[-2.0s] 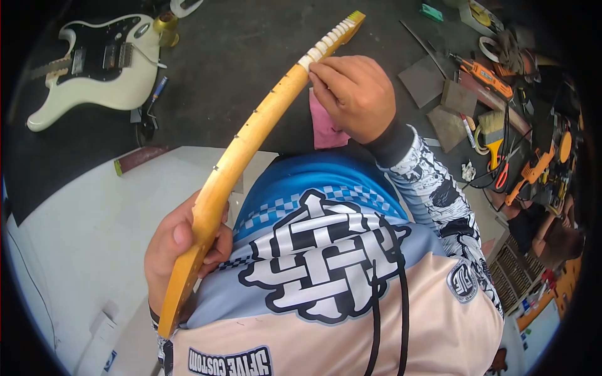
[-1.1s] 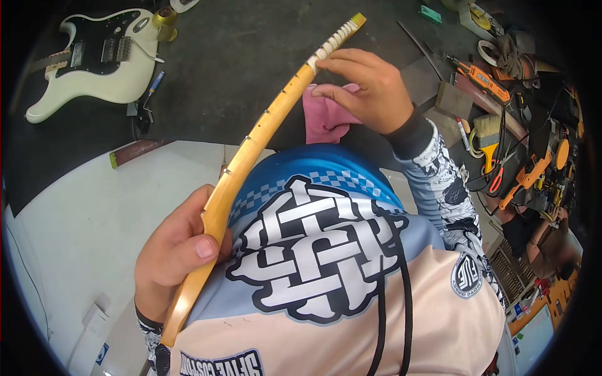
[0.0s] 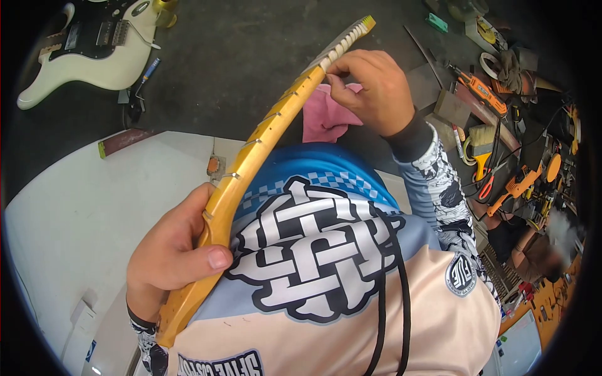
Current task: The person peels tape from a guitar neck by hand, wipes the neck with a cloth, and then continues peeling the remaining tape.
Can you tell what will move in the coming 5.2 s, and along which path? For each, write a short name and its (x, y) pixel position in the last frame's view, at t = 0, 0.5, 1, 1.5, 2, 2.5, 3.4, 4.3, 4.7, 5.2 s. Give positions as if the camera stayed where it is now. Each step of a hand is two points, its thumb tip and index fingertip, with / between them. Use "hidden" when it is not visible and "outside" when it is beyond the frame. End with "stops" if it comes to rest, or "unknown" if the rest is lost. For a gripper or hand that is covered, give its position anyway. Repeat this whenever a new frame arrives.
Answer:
maple guitar neck: (261, 143) (245, 153) (262, 128) (248, 143) (249, 137) (252, 133) (306, 170) (298, 164) (299, 163) (318, 165)
white masking tape strip: (324, 65) (305, 70) (318, 62) (309, 67) (300, 61) (312, 65) (352, 80) (341, 47) (331, 49) (329, 65)
left hand: (231, 256)/(236, 208) (230, 261)/(218, 219) (236, 260)/(228, 210) (232, 265)/(216, 215) (234, 262)/(217, 212) (237, 264)/(207, 214) (302, 297)/(237, 244) (261, 273)/(225, 237) (222, 244)/(218, 231) (234, 247)/(241, 230)
right hand: (330, 79)/(335, 69) (333, 71)/(334, 61) (334, 72)/(335, 58) (335, 71)/(337, 63) (328, 81)/(337, 49) (339, 68)/(340, 56) (364, 73)/(363, 64) (349, 26)/(349, 19) (326, 22)/(326, 15) (310, 49)/(306, 41)

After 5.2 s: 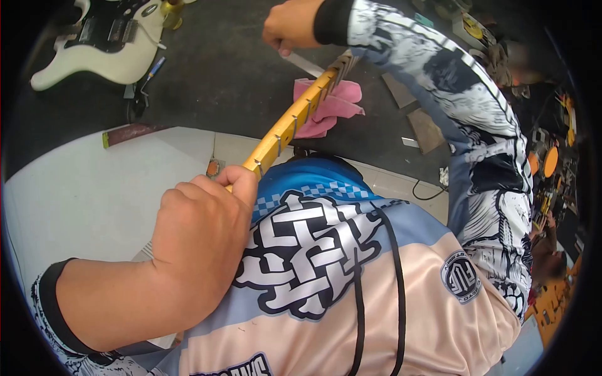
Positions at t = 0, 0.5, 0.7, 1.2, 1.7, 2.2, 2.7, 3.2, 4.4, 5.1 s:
maple guitar neck: (280, 133) (262, 116) (256, 107) (297, 106) (339, 149) (291, 148) (259, 195) (275, 193) (291, 198) (285, 188)
white masking tape strip: (303, 64) (297, 18) (486, 110) hidden hidden hidden hidden hidden hidden hidden
white masking tape strip: hidden hidden (321, 70) (343, 77) (388, 94) (346, 89) (317, 119) (316, 90) (325, 89) (323, 87)
crumpled wad of white tape: (444, 175) (444, 175) (444, 175) (446, 176) (447, 175) (454, 180) (441, 188) stops
left hand: (204, 202)/(211, 185) (193, 203)/(183, 163) (191, 203)/(175, 148) (239, 229)/(216, 177) (329, 259)/(288, 202) (283, 247)/(262, 196) (201, 286)/(239, 254) (235, 299)/(259, 242) (275, 307)/(271, 241) (270, 304)/(265, 238)
right hand: (286, 50)/(284, 44) (313, 9)/(305, 1) (494, 121)/(498, 115) (436, 178)/(442, 176) (443, 179)/(455, 172) (447, 173)/(462, 167) (336, 113)/(335, 98) (326, 102)/(325, 93) (337, 96)/(334, 85) (334, 99)/(334, 94)

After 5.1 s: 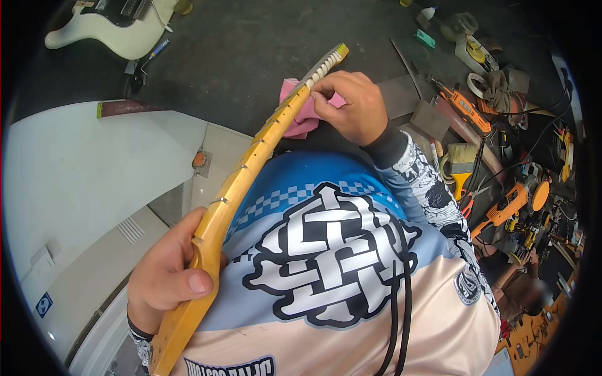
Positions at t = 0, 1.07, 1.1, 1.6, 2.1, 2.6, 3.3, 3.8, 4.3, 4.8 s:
maple guitar neck: (247, 167) (243, 165) (244, 164) (246, 173) (246, 186) (248, 196) (252, 202) (263, 195) (234, 149) (254, 153)
white masking tape strip: (308, 84) (302, 89) (303, 89) (306, 95) (302, 103) (291, 102) (280, 90) (282, 97) (471, 104) hidden
white masking tape strip: hidden hidden hidden hidden hidden hidden hidden hidden (305, 98) (312, 120)
left hand: (207, 278)/(224, 220) (217, 287)/(225, 225) (221, 287)/(225, 224) (239, 303)/(213, 226) (236, 309)/(188, 239) (231, 314)/(183, 256) (225, 319)/(187, 283) (192, 290)/(193, 282) (178, 286)/(160, 208) (192, 286)/(183, 206)
right hand: (317, 97)/(317, 91) (324, 92)/(324, 86) (325, 93)/(326, 87) (336, 92)/(331, 86) (320, 92)/(311, 86) (296, 87)/(298, 74) (275, 67)/(273, 56) (257, 84)/(256, 77) (484, 125)/(486, 115) (420, 201)/(426, 197)

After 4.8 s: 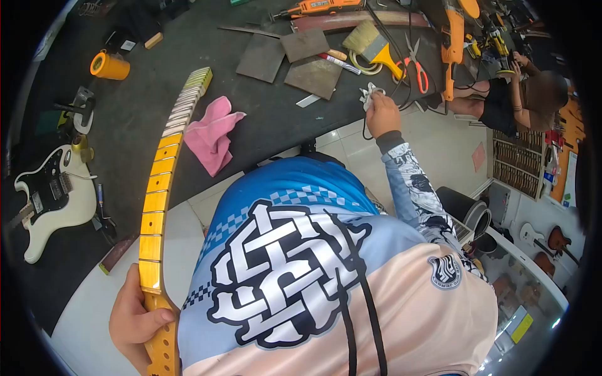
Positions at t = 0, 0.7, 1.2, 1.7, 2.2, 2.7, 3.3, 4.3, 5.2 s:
maple guitar neck: (158, 188) (161, 210) (145, 244) (162, 253) (165, 241) (167, 245) (166, 256) (154, 252) (159, 248)
white masking tape strip: (173, 132) (167, 145) (138, 164) (160, 158) (163, 152) (165, 151) (166, 151) (163, 150) (169, 151)
left hand: (175, 318)/(154, 266) (187, 317)/(173, 274) (131, 339)/(169, 301) (156, 339)/(198, 299) (169, 341)/(196, 282) (171, 340)/(198, 280) (169, 338)/(197, 278) (157, 337)/(188, 279) (194, 343)/(189, 280)
right hand: (369, 105)/(371, 96) (373, 99)/(376, 84) (272, 108)/(265, 96) (170, 159)/(160, 152) (173, 150)/(162, 149) (176, 150)/(168, 143) (179, 148)/(168, 145) (173, 136)/(162, 131) (180, 134)/(170, 133)

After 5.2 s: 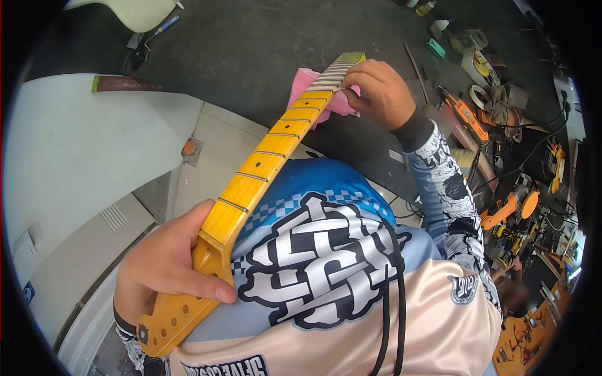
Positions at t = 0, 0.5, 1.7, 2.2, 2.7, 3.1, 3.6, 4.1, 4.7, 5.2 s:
maple guitar neck: (263, 164) (265, 159) (260, 194) (253, 209) (255, 210) (260, 208) (284, 203) (249, 152) (273, 168) (248, 182)
white masking tape strip: (325, 88) (331, 88) (322, 97) (311, 94) (308, 88) (296, 92) (272, 80) (488, 231) (424, 209) hidden
white masking tape strip: hidden hidden hidden hidden hidden hidden hidden (332, 110) (351, 128) (323, 117)
crumpled wad of white tape: (422, 196) (422, 196) (422, 196) (422, 196) (422, 196) (422, 196) (422, 196) (422, 196) (430, 210) (449, 250)
left hand: (237, 304)/(244, 214) (236, 300)/(222, 216) (234, 298)/(191, 241) (225, 307)/(187, 265) (223, 310)/(186, 273) (234, 314)/(195, 275) (240, 323)/(203, 284) (173, 292)/(176, 215) (201, 311)/(196, 225) (207, 269)/(211, 226)
right hand: (348, 92)/(348, 83) (365, 102)/(361, 79) (336, 86)/(334, 80) (320, 78)/(317, 69) (315, 74)/(310, 63) (287, 78)/(286, 69) (272, 76)/(267, 70) (487, 234)/(490, 233) (419, 214)/(430, 208) (415, 186)/(421, 177)

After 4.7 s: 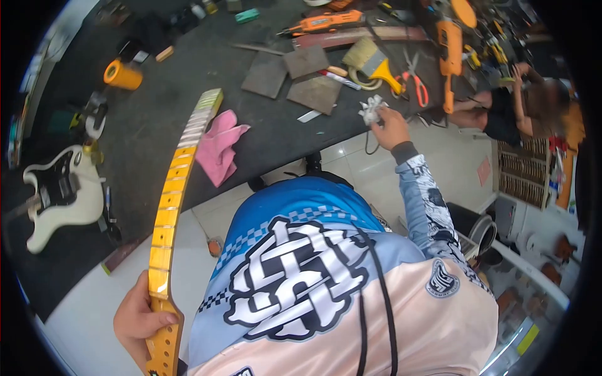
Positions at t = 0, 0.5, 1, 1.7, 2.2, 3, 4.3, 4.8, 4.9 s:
maple guitar neck: (168, 209) (183, 228) (195, 202) (171, 194) (182, 151) (235, 147) (260, 111) (255, 113) (252, 112)
white masking tape strip: (188, 144) (181, 154) (187, 157) (164, 143) (186, 90) (239, 96) (273, 68) stops
crumpled wad of white tape: (372, 110) (335, 117) stops
left hand: (175, 321)/(167, 274) (192, 299)/(193, 273) (205, 241)/(214, 242) (188, 244)/(191, 235) (195, 263)/(197, 230) (227, 245)/(228, 229) (230, 200)/(235, 188) (229, 204)/(225, 197) (228, 202)/(223, 195)
right hand: (374, 122)/(378, 109) (317, 111)/(316, 100) (258, 146)/(252, 134) (213, 150)/(191, 137) (201, 112)/(162, 95) (277, 100)/(252, 88) (309, 85)/(292, 67) (315, 77)/(304, 61) (320, 82)/(302, 60)

